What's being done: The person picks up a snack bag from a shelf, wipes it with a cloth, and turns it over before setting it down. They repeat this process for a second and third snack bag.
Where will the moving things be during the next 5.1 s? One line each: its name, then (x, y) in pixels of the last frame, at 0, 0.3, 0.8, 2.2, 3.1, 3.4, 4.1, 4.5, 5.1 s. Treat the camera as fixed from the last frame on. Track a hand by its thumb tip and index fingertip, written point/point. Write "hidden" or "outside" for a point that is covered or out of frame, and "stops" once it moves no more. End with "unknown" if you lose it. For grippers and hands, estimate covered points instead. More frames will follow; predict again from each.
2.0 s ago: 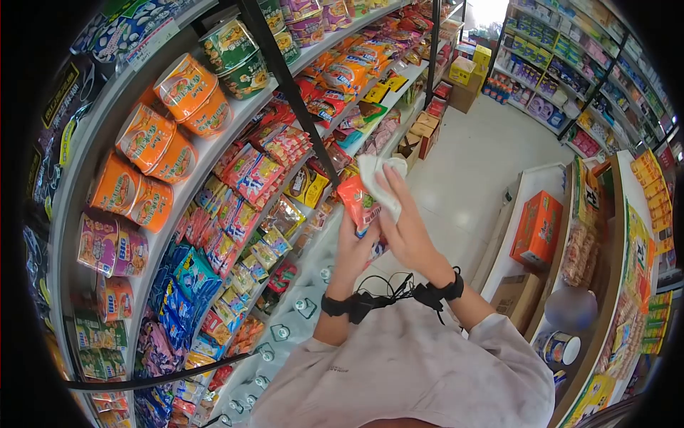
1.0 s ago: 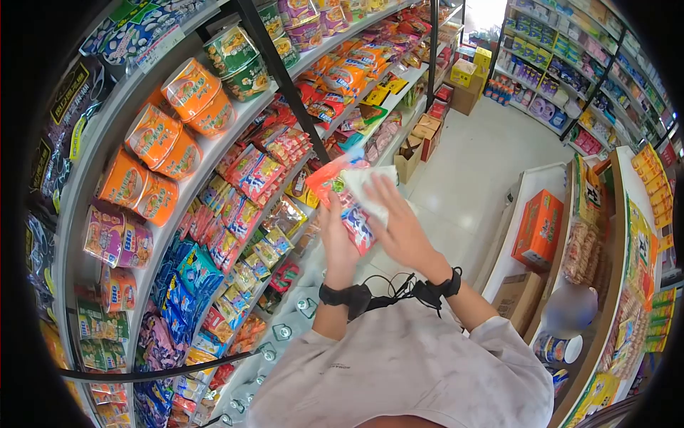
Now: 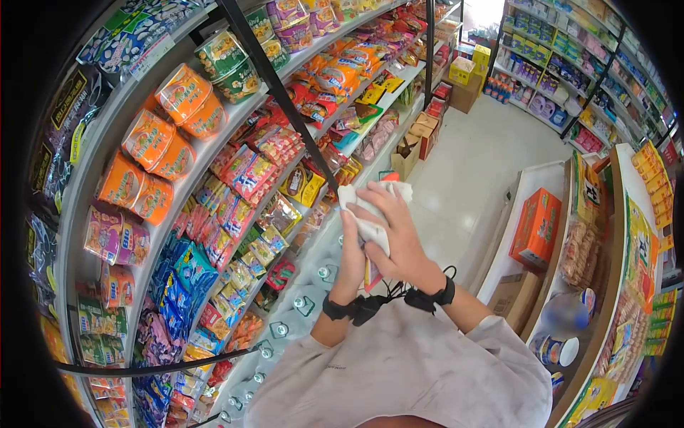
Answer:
white cloth: (369, 214) (390, 193) (354, 236) (424, 210) (373, 239) (365, 233) (380, 229) (317, 234) (320, 205)
pink cartoon snack bag: (376, 241) (379, 250) (356, 194) (382, 184) (321, 221) (320, 221) (334, 215) (269, 227) (281, 199)
left hand: (346, 213)/(373, 200) (374, 221)/(382, 213) (317, 199)/(341, 189) (356, 202)/(357, 187) (307, 228)/(317, 219) (304, 236)/(310, 227) (327, 230)/(332, 226) (275, 243)/(278, 239) (289, 217)/(292, 214)
right hand: (367, 242)/(360, 207) (390, 195)/(386, 197) (352, 262)/(336, 232) (398, 223)/(400, 198) (352, 235)/(354, 225) (346, 230)/(349, 222) (362, 226)/(361, 220) (301, 233)/(304, 232) (303, 202)/(305, 197)

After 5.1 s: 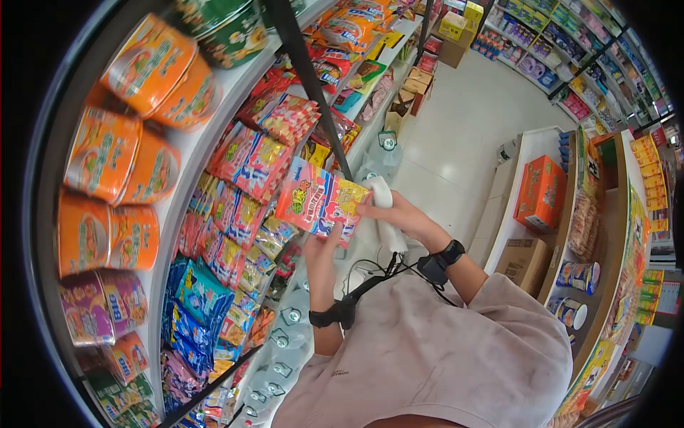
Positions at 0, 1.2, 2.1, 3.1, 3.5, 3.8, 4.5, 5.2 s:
white cloth: (384, 209) (358, 87) (429, 118) (380, 190) (441, 201) (435, 229) (381, 309) (378, 294)
pink cartoon snack bag: (239, 214) (239, 214) (239, 214) (285, 216) (378, 187) (384, 259) (382, 287) (310, 247)
left hand: (336, 224)/(335, 217) (336, 204)/(336, 209) (242, 258)/(248, 257) (337, 240)/(330, 232) (416, 260)/(368, 242) (392, 268)/(366, 256) (396, 281)/(377, 267) (317, 292)/(326, 267)
right hand: (363, 207)/(356, 196) (352, 80)/(352, 81) (421, 102)/(416, 103) (386, 173)/(372, 180) (425, 205)/(403, 197) (431, 256)/(414, 245) (386, 320)/(367, 310) (397, 308)/(369, 291)

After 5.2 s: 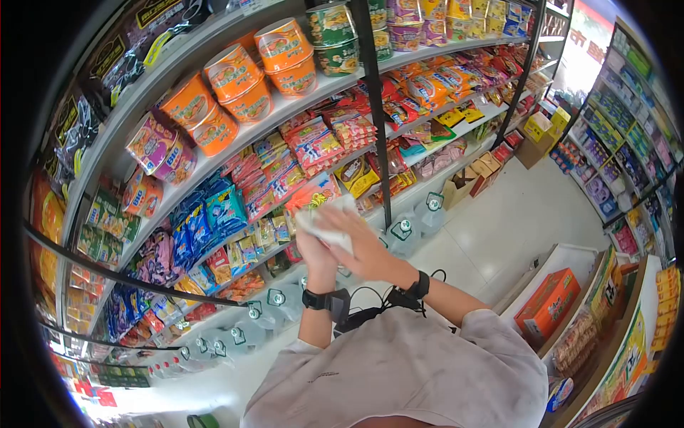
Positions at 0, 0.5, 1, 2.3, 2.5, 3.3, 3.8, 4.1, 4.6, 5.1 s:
white cloth: (329, 223) (384, 208) (327, 221) (297, 244) (260, 258) (433, 177) (458, 152) (435, 142) (459, 180) (473, 176)
pink cartoon snack bag: (315, 201) (351, 210) (350, 233) (274, 236) (260, 244) (398, 175) (445, 143) (426, 134) hidden hidden
left hand: (298, 213)/(313, 205) (330, 210)/(311, 196) (313, 229)/(334, 215) (247, 248)/(251, 235) (242, 254)/(254, 239) (364, 186)/(370, 186) (369, 186)/(367, 188) (359, 198)/(357, 202) (288, 192)/(290, 195) (277, 191)/(287, 195)
right hand: (336, 245)/(325, 216) (369, 220)/(364, 206) (325, 234)/(320, 220) (293, 259)/(287, 238) (272, 278)/(261, 248) (424, 179)/(419, 178) (453, 143)/(453, 144) (440, 130)/(438, 134) (462, 174)/(457, 172) (477, 164)/(473, 165)

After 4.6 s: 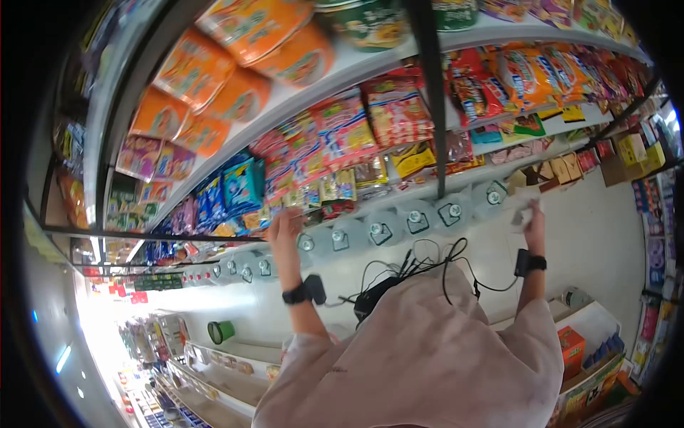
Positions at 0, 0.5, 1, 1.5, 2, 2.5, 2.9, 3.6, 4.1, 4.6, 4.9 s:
white cloth: (525, 211) (534, 247) (525, 255) (364, 230) (313, 253) (320, 214) (388, 209) (411, 221) (252, 260) (243, 247) (265, 262)
pink cartoon snack bag: (308, 158) (308, 158) (305, 161) (311, 204) (278, 260) (333, 234) (380, 243) (367, 205) (263, 248) (260, 281) (246, 276)
left hand: (288, 213)/(295, 208) (293, 181)/(306, 185) (289, 182)/(298, 181) (295, 235)/(303, 231) (266, 268)/(267, 254) (343, 253)/(334, 226) (387, 249)/(396, 240) (321, 188)/(345, 177) (247, 254)/(259, 225) (230, 279)/(242, 261) (215, 280)/(225, 263)
right hand: (531, 206)/(527, 199) (547, 238)/(543, 230) (535, 248)/(531, 240) (354, 211)/(352, 206) (297, 263)/(298, 253) (315, 226)/(309, 207) (391, 213)/(385, 208) (381, 235)/(389, 199) (268, 284)/(249, 257) (241, 253)/(242, 242) (260, 279)/(259, 261)

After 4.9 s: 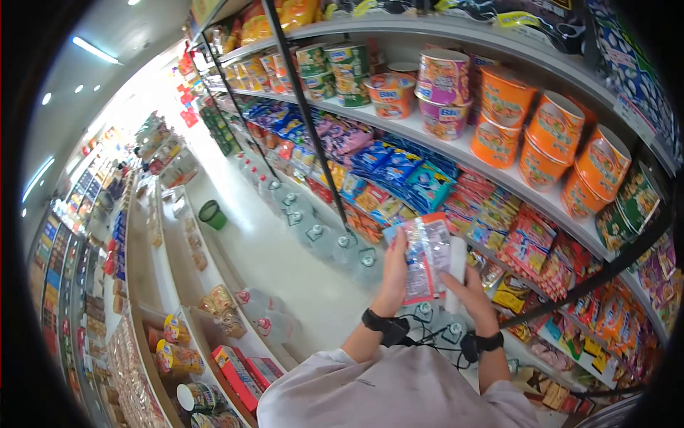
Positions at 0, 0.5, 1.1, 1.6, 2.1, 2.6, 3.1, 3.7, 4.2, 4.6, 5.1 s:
white cloth: (456, 270) (476, 276) (543, 317) (558, 371) (550, 378) (543, 338) (550, 387) (545, 393) (501, 301) (483, 281) (498, 291)
pink cartoon snack bag: (421, 257) (475, 252) (515, 298) (559, 341) (557, 359) hidden hidden hidden hidden hidden hidden
pink cartoon snack bag: (464, 208) (464, 208) (464, 208) (464, 208) (464, 208) (464, 208) (464, 208) (464, 208) (481, 237) (461, 254) (465, 270)
left hand: (399, 229)/(416, 229) (478, 262)/(478, 257) (515, 292)/(519, 282) (556, 337)/(558, 325) (535, 319)/(531, 321) (489, 290)/(488, 289) (437, 236)/(442, 238) (451, 222)/(453, 224) (464, 253)/(468, 255) (436, 267)/(439, 251) (466, 272)/(469, 258)
right hand: (442, 275)/(444, 261) (471, 295)/(487, 261) (534, 317)/(537, 312) (563, 365)/(556, 357) (557, 367)/(553, 367) (546, 336)/(547, 333) (545, 389)/(551, 383) (549, 392)/(548, 389) (508, 299)/(504, 296) (468, 279)/(466, 273) (483, 295)/(481, 291)

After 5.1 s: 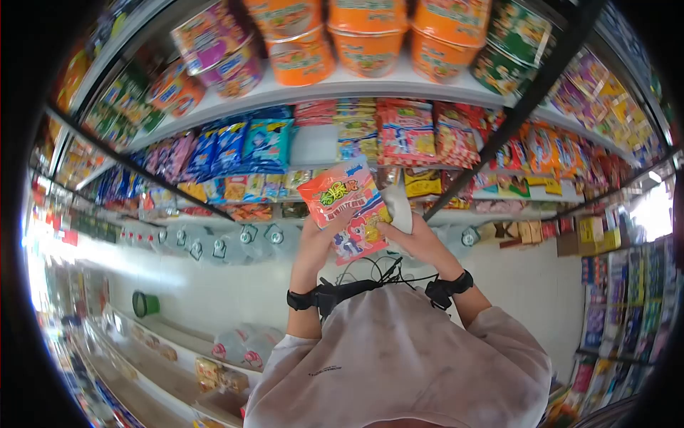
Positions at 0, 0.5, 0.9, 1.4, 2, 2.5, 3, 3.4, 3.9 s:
white cloth: (399, 209) (485, 229) (502, 220) (397, 198) (288, 248) (315, 231) (314, 255) (478, 246) (535, 285)
pink cartoon snack bag: (347, 210) (448, 223) (456, 230) (386, 223) (292, 225) (273, 235) (307, 225) (419, 259) (517, 277)
left hand: (348, 215)/(343, 196) (449, 234)/(451, 213) (458, 244)/(460, 221) (404, 239)/(388, 195) (272, 237)/(289, 220) (241, 233)/(252, 221) (293, 229)/(310, 214) (390, 248)/(410, 233) (510, 263)/(515, 252)
right hand: (384, 224)/(380, 218) (479, 223)/(470, 217) (495, 215)/(491, 210) (380, 225)/(381, 192) (301, 265)/(285, 236) (301, 231)/(303, 224) (308, 266)/(302, 227) (433, 280)/(437, 246) (539, 282)/(523, 276)

